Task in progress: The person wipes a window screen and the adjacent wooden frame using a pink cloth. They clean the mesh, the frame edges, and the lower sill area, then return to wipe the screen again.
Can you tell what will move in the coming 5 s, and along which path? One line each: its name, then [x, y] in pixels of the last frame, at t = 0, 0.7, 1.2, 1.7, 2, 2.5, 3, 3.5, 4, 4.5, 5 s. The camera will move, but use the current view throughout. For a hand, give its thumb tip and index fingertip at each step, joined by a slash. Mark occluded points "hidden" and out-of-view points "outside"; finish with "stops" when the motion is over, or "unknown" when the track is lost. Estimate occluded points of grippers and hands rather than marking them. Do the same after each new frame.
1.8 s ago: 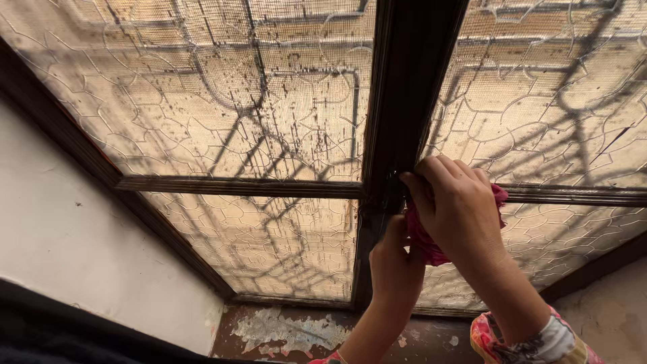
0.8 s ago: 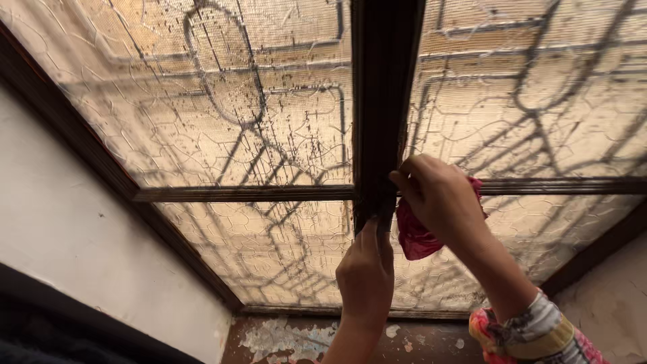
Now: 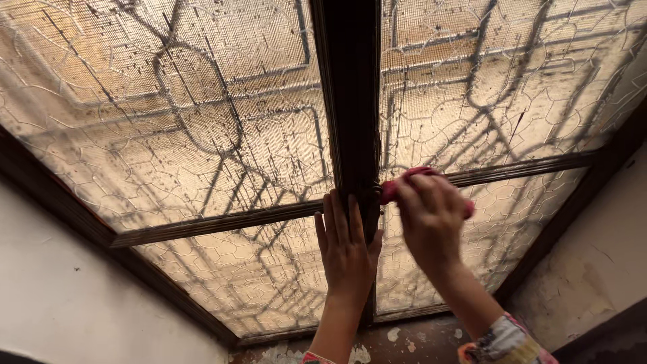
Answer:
pink cloth: [423, 189] [419, 195] [419, 198] [413, 195] [414, 196] [418, 198] [407, 204] [412, 199] [401, 201] stops
left hand: [382, 228]/[349, 196] [375, 234]/[348, 200] [371, 235]/[345, 201] [367, 234]/[339, 202] [368, 234]/[339, 201] stops
right hand: [395, 201]/[396, 180] [399, 201]/[395, 193] [400, 199]/[390, 185] [400, 202]/[389, 183] [404, 204]/[392, 189] [398, 204]/[388, 189] [382, 211]/[376, 195] [388, 205]/[382, 187] [378, 207]/[372, 189] [375, 210]/[368, 194] [378, 212]/[368, 195]

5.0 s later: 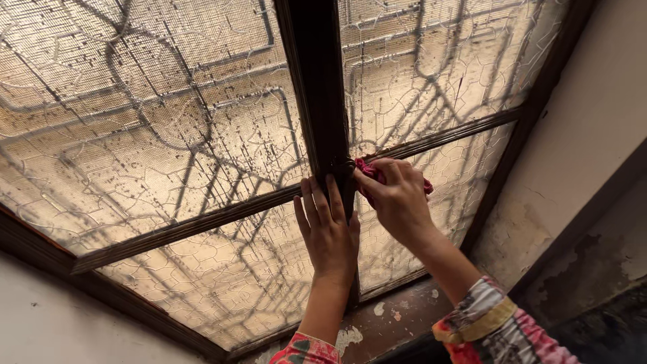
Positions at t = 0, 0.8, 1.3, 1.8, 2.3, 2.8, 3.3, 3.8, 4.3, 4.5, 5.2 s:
pink cloth: [385, 175] [417, 163] [394, 164] [425, 143] [380, 162] [487, 107] [451, 138] [451, 144] [475, 138] [516, 123] [433, 160]
left hand: [356, 213]/[328, 178] [357, 211]/[328, 178] [353, 211]/[326, 180] [357, 212]/[329, 180] [355, 211]/[324, 180] [355, 205]/[314, 183] [354, 208]/[310, 188] [350, 209]/[305, 190] stops
right hand: [367, 189]/[356, 174] [390, 165]/[392, 152] [391, 157]/[394, 142] [416, 155]/[420, 147] [374, 179]/[372, 167] [492, 114]/[496, 102] [448, 147]/[451, 140] [443, 149]/[441, 143] [473, 146]/[478, 135] [522, 123]/[526, 112] [429, 163]/[433, 155]

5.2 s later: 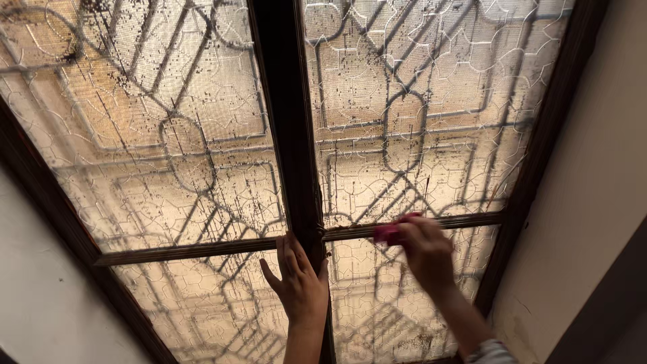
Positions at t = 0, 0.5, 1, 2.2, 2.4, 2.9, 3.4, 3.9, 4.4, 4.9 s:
pink cloth: [400, 232] [471, 203] [357, 213] [456, 157] [418, 154] [350, 67] [334, 124] [337, 61] outside outside
left hand: [327, 259]/[288, 235] [325, 257]/[288, 234] [326, 259]/[290, 236] [327, 260]/[288, 234] [325, 267]/[288, 238] [330, 274]/[292, 242] [326, 254]/[298, 235] [318, 180]/[278, 148] [303, 16]/outside [311, 29]/outside
right hand: [397, 233]/[401, 227] [485, 208]/[494, 190] [347, 229]/[337, 202] [421, 159]/[439, 132] [386, 162]/[396, 126] [317, 65]/[319, 24] [306, 127]/[293, 95] [312, 71]/[289, 31] outside outside

